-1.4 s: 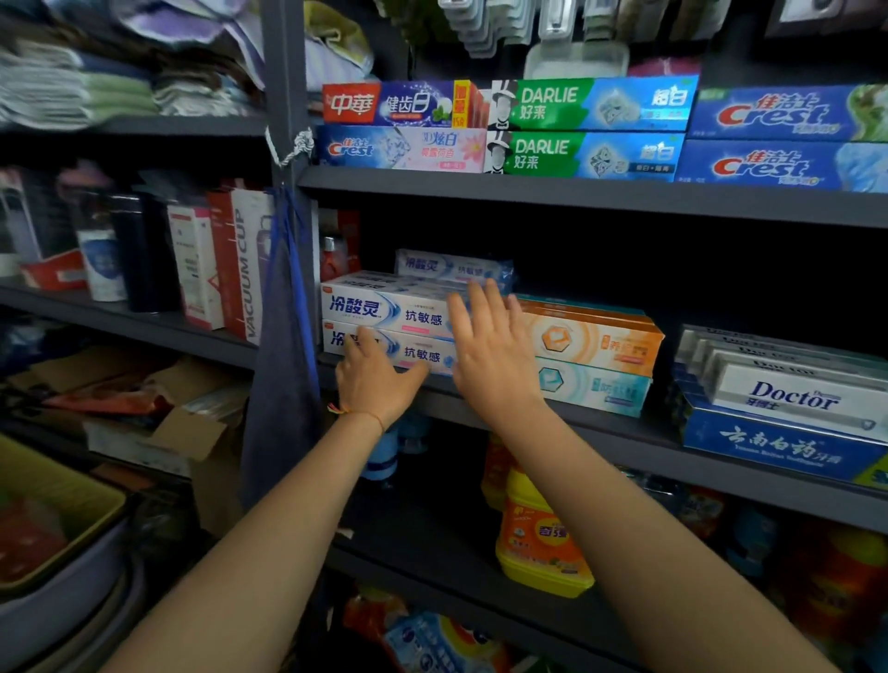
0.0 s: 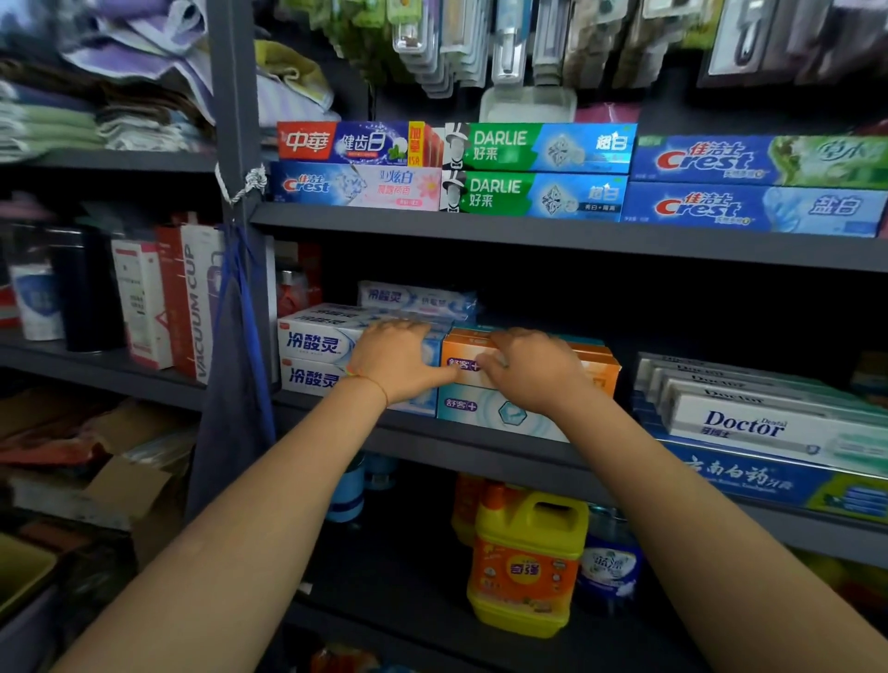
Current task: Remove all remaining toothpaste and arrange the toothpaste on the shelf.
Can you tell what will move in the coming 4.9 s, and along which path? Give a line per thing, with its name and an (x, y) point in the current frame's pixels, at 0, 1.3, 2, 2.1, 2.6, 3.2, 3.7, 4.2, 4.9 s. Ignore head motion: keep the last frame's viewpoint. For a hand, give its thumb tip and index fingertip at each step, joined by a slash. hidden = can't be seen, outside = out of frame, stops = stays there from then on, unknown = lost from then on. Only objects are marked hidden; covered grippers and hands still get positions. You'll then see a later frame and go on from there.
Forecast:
white and green Doctor toothpaste boxes: (774, 425) (774, 425) (774, 425) (774, 425) (774, 425) (774, 425) (706, 411) (735, 409) (717, 404)
left hand: (460, 373)/(428, 344) (501, 344)/(450, 325) (488, 370)/(456, 309) (475, 367)/(447, 296) (498, 443)/(481, 440) (669, 462)/(649, 361) (724, 472)/(681, 359) (761, 484)/(748, 377) (741, 479)/(718, 368)
right hand: (481, 351)/(496, 346) (468, 389)/(498, 338) (471, 390)/(505, 318) (474, 388)/(511, 302) (528, 447)/(542, 429) (721, 410)/(747, 368) (709, 380)/(712, 370) (750, 465)/(787, 372) (759, 479)/(763, 372)

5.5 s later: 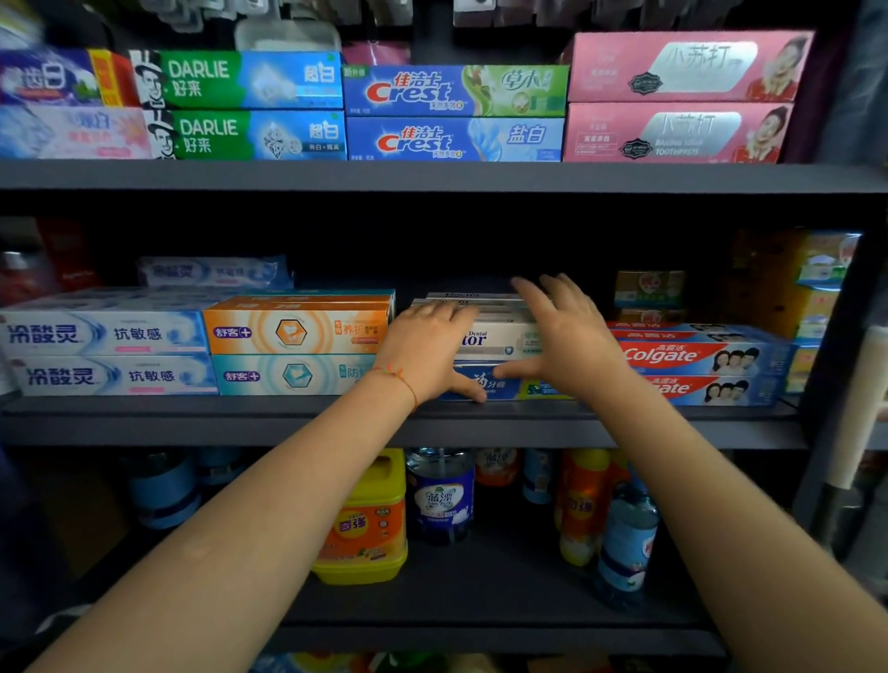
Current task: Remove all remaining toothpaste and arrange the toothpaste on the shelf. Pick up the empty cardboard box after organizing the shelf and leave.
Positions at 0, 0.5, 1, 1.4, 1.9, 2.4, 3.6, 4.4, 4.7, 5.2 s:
white and green Doctor toothpaste boxes: (502, 333) (494, 335) (491, 333) (491, 331) (492, 334) (488, 334) (481, 331) (485, 340) stops
blue Yunnan Baiyao toothpaste box: (505, 384) (485, 384) stops
left hand: (489, 393)/(473, 300) (463, 419)/(452, 384) (462, 418)/(444, 382) (462, 402)/(443, 364) (464, 360)/(449, 313) (448, 354)/(437, 317) (474, 350)/(466, 303) stops
right hand: (494, 370)/(521, 276) (536, 361)/(590, 326) (509, 369)/(586, 325) (521, 356)/(589, 319) (537, 347)/(550, 315) (526, 346)/(542, 314) (496, 308)/(499, 326) (471, 288)/(480, 318) (481, 271)/(485, 294) (460, 278)/(469, 298)

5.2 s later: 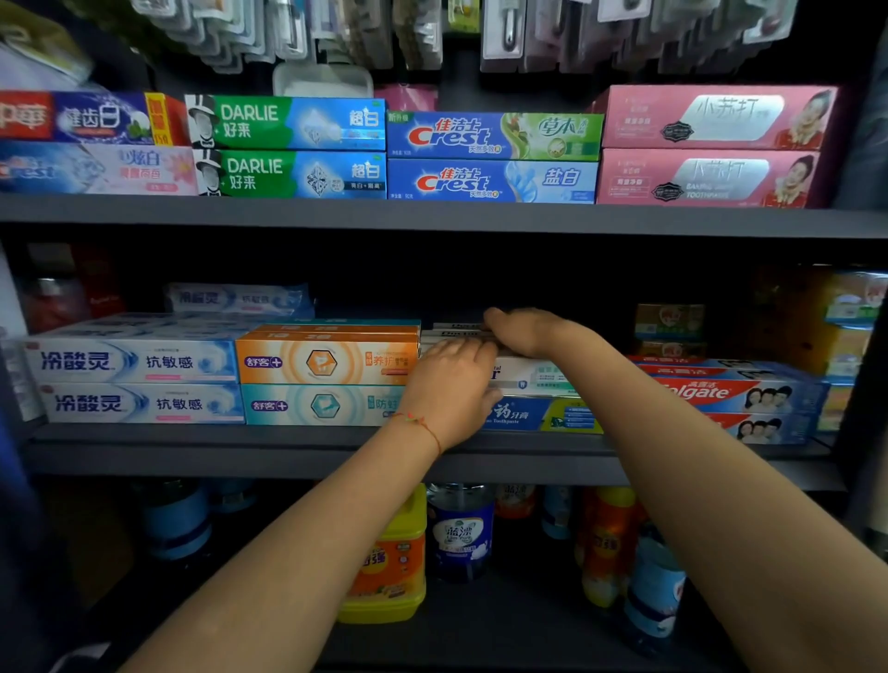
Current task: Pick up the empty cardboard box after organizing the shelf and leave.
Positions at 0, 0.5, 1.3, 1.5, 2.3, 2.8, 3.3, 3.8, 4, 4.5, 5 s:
left hand: (501, 382)/(492, 341) (503, 381)/(492, 341) (506, 385)/(497, 332) (507, 385)/(498, 331) (529, 410)/(510, 326) (529, 409)/(509, 325) (537, 395)/(508, 322) (505, 374)/(489, 329) (496, 375)/(487, 336) (494, 373)/(484, 338) (497, 371)/(488, 328)
right hand: (488, 310)/(495, 328) (483, 308)/(482, 322) (591, 408)/(609, 371) (579, 384)/(596, 367) (599, 312)/(595, 345) (593, 296)/(582, 339) (584, 327)/(599, 306) (542, 334)/(556, 315) (513, 313)/(518, 319) (499, 317)/(518, 305) (491, 322)/(505, 335)

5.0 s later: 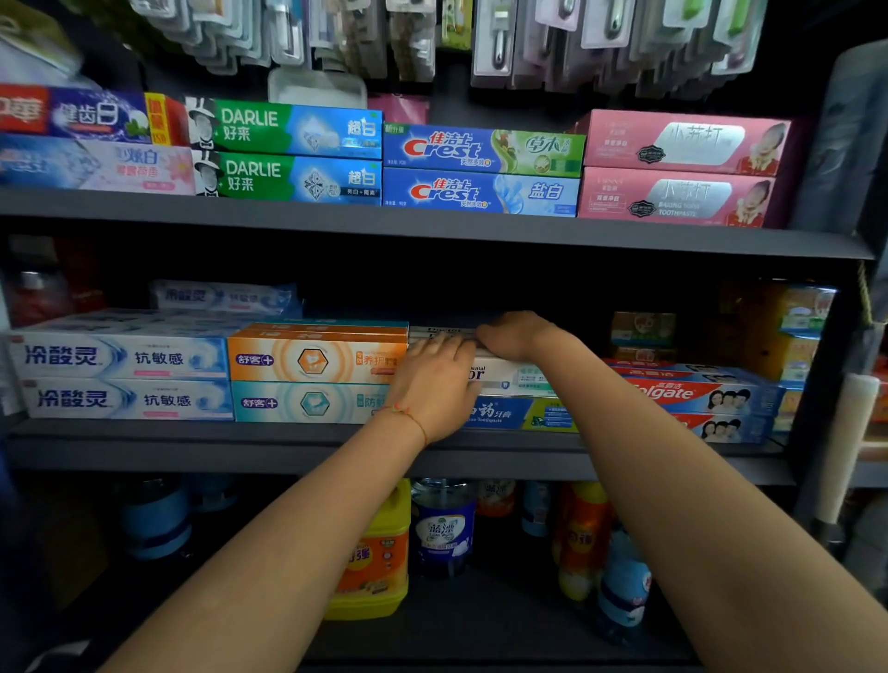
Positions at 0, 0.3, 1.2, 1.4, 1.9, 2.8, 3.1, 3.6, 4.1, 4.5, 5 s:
stack of red and blue Colgate boxes: (705, 404) (705, 404) (705, 404) (705, 404) (705, 404) (705, 404) (705, 404) (705, 404) (705, 404) (705, 404) (662, 396)
left hand: (482, 372)/(474, 332) (478, 371)/(471, 306) (413, 395)/(402, 322) (476, 389)/(478, 332) (470, 389)/(481, 347) (469, 390)/(480, 352) (474, 389)/(484, 346) (474, 395)/(461, 346) (478, 372)/(465, 387) (584, 376)/(573, 396) (647, 420)/(609, 397)
right hand: (476, 326)/(489, 339) (488, 320)/(487, 330) (493, 373)/(526, 318) (566, 427)/(585, 402) (568, 408)/(579, 402) (568, 393)/(577, 387) (567, 394)/(578, 386) (505, 373)/(515, 343) (541, 413)/(535, 408) (681, 436)/(671, 365) (668, 428)/(651, 356)

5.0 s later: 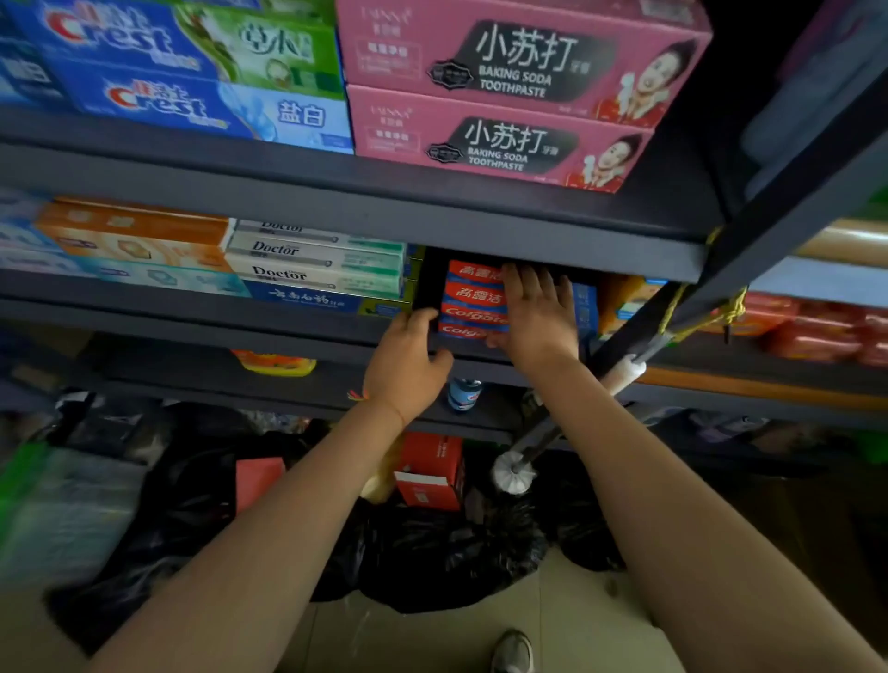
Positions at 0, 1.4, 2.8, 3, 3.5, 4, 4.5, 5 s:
left hand: (443, 346)/(432, 308) (440, 360)/(425, 309) (445, 367)/(420, 305) (439, 376)/(449, 343) (731, 488)/(716, 487) outside outside outside
right hand: (487, 335)/(512, 255) (500, 357)/(556, 323) (510, 367)/(562, 327) (492, 405)/(511, 358) (759, 503)/(744, 472) outside outside outside

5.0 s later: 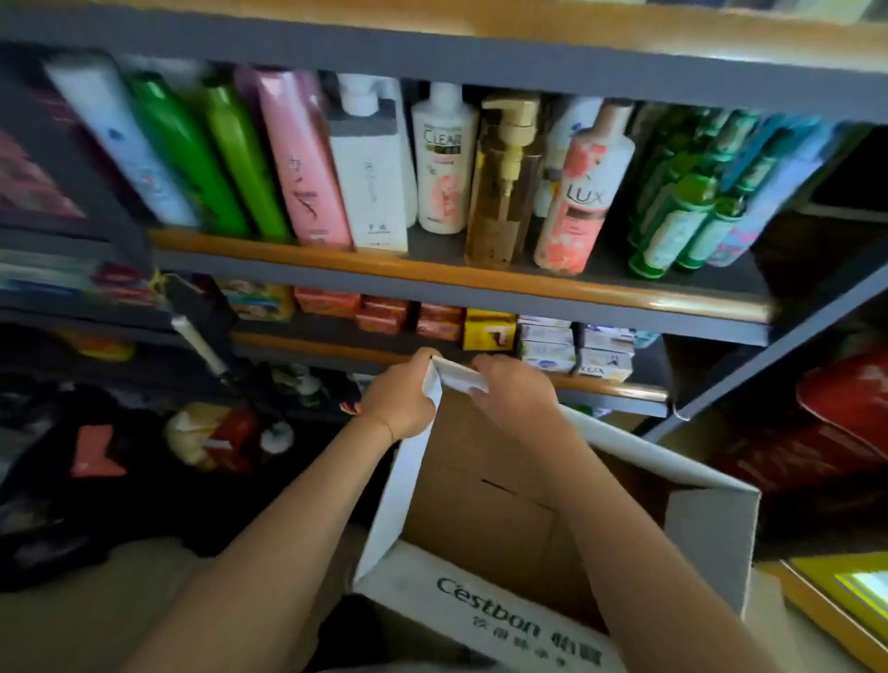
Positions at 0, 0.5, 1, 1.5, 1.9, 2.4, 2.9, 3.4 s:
empty white cardboard box: (541, 520) (297, 498) outside outside outside outside outside outside
left hand: (421, 395)/(437, 358) outside outside outside outside outside outside outside
right hand: (471, 383)/(476, 370) (222, 408)/(212, 404) outside outside outside outside outside outside

